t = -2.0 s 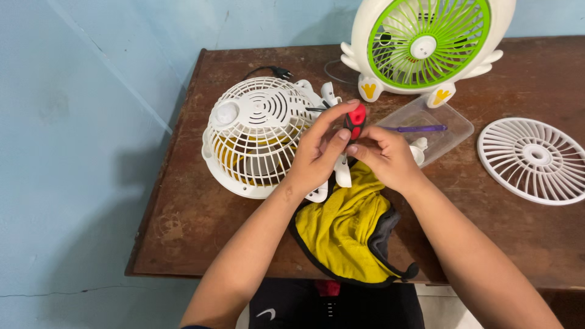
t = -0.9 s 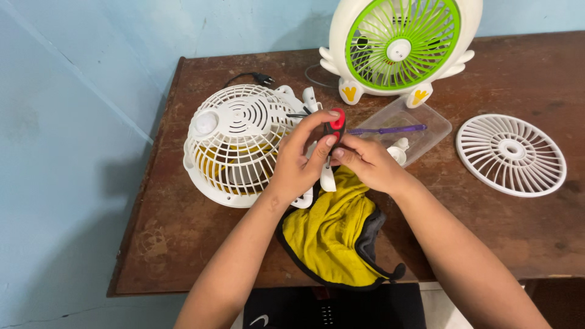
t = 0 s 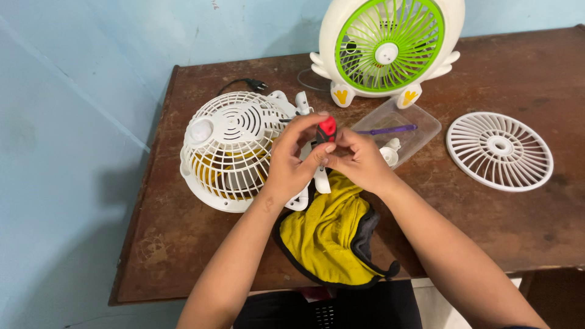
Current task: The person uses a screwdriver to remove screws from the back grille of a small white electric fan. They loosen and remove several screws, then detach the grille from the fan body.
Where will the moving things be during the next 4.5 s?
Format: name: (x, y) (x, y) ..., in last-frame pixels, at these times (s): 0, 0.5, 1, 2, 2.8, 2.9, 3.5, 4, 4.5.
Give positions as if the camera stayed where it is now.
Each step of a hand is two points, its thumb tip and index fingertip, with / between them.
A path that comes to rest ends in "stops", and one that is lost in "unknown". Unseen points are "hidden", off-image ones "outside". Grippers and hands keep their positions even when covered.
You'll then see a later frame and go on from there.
right hand: (323, 159)/(326, 149) (331, 154)/(316, 147) (331, 155)/(321, 145) (326, 166)/(324, 136) (329, 169)/(326, 135) (325, 165)/(324, 143) (327, 159)/(317, 152) (329, 156)/(321, 146) (324, 159)/(328, 150)

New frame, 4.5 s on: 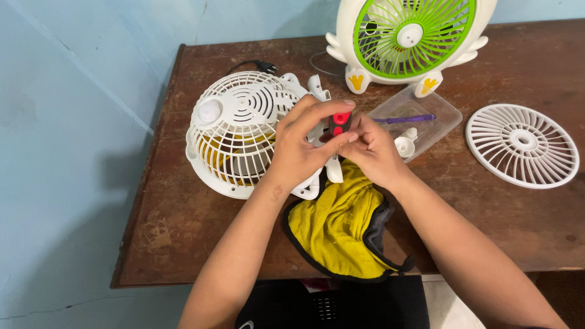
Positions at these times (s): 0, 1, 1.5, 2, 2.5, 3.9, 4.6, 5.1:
left hand: (350, 136)/(347, 105) (343, 126)/(348, 104) (354, 130)/(346, 100) (353, 132)/(345, 105) (347, 124)/(353, 103) (349, 134)/(346, 103) stops
right hand: (338, 144)/(342, 135) (335, 146)/(339, 141) (339, 149)/(340, 143) (334, 157)/(344, 136) (345, 139)/(335, 134) (349, 146)/(345, 118) (335, 149)/(341, 142) (339, 148)/(339, 145)

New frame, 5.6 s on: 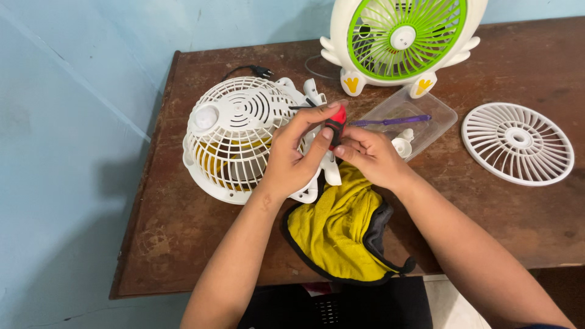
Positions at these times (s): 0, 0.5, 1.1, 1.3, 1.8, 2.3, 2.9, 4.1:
left hand: (329, 131)/(334, 110) (340, 138)/(334, 115) (339, 138)/(332, 108) (328, 128)/(334, 108) (337, 136)/(334, 112) (340, 139)/(331, 109) (342, 142)/(333, 105) (414, 292)/(427, 292)
right hand: (337, 151)/(334, 145) (336, 151)/(335, 145) (335, 152)/(341, 139) (339, 150)/(331, 136) (336, 148)/(334, 138) (336, 148)/(335, 136) (332, 152)/(338, 138) (333, 151)/(341, 113)

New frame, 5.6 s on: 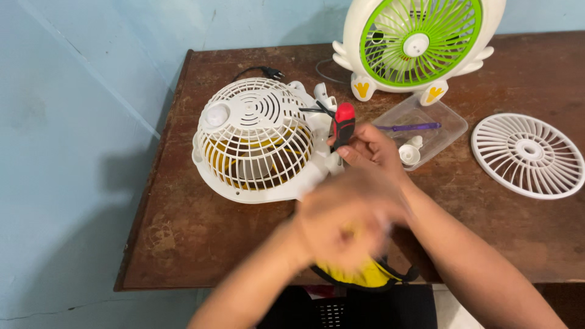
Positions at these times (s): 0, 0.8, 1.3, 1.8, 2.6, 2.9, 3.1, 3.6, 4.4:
left hand: (379, 218)/(397, 217) (354, 143)/(350, 111) (355, 145)/(351, 115) (357, 148)/(349, 115) (352, 141)/(351, 114) stops
right hand: (342, 152)/(341, 134) (347, 152)/(346, 138) (344, 153)/(346, 136) (338, 156)/(346, 134) (348, 151)/(344, 138) (339, 157)/(347, 134) (342, 153)/(349, 140) (345, 150)/(352, 142) (349, 151)/(348, 145)

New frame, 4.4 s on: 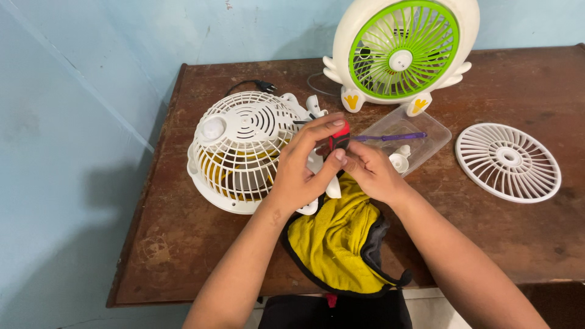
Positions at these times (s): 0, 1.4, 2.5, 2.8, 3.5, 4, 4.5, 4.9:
red and black screwdriver: (338, 141) (360, 134) (353, 178) (353, 178) (353, 178) (347, 183) (353, 155) (348, 143)
small white and yellow fan: (246, 151) (256, 148) (250, 147) (250, 147) (249, 149) (250, 149) (258, 153) (259, 154)
left hand: (341, 153)/(337, 125) (336, 200)/(335, 166) (331, 200)/(333, 168) (332, 204)/(333, 171) (332, 203)/(335, 166) (322, 198)/(333, 175) (247, 191)/(219, 136) (260, 190)/(220, 145)
right hand: (340, 161)/(339, 156) (362, 140)/(364, 150) (337, 202)/(341, 170) (337, 203)/(341, 173) (333, 205)/(339, 172) (347, 181)/(346, 164) (358, 158)/(351, 141) (356, 159)/(345, 128)

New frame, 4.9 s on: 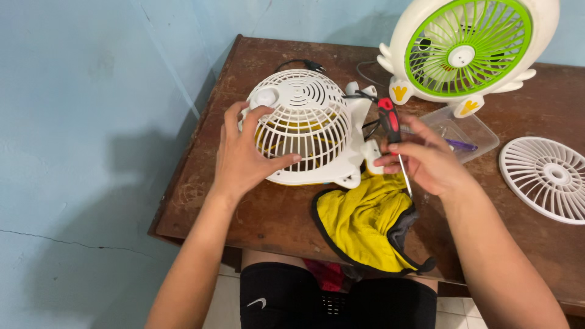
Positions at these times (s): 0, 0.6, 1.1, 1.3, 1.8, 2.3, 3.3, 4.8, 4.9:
red and black screwdriver: (392, 131) (386, 132) (386, 135) (386, 133) (398, 127) (396, 130) (398, 122) (381, 104) (380, 102)
small white and yellow fan: (303, 127) (305, 140) (303, 141) (304, 142) (303, 116) (304, 111) (315, 136) (340, 86) (340, 83)
left hand: (297, 160)/(269, 110) (290, 179)/(268, 132) (268, 133)/(247, 110) (270, 138)/(253, 114) (281, 152)/(244, 110) (281, 158)/(240, 111) (306, 167)/(259, 128) (352, 120)/(309, 91) (351, 117)/(309, 83)
right hand: (395, 148)/(389, 117) (381, 140)/(376, 131) (385, 139)/(375, 134) (386, 141)/(374, 134) (400, 135)/(391, 123) (395, 139)/(388, 126) (395, 130)/(388, 114) (369, 123)/(374, 100) (369, 120)/(374, 98)

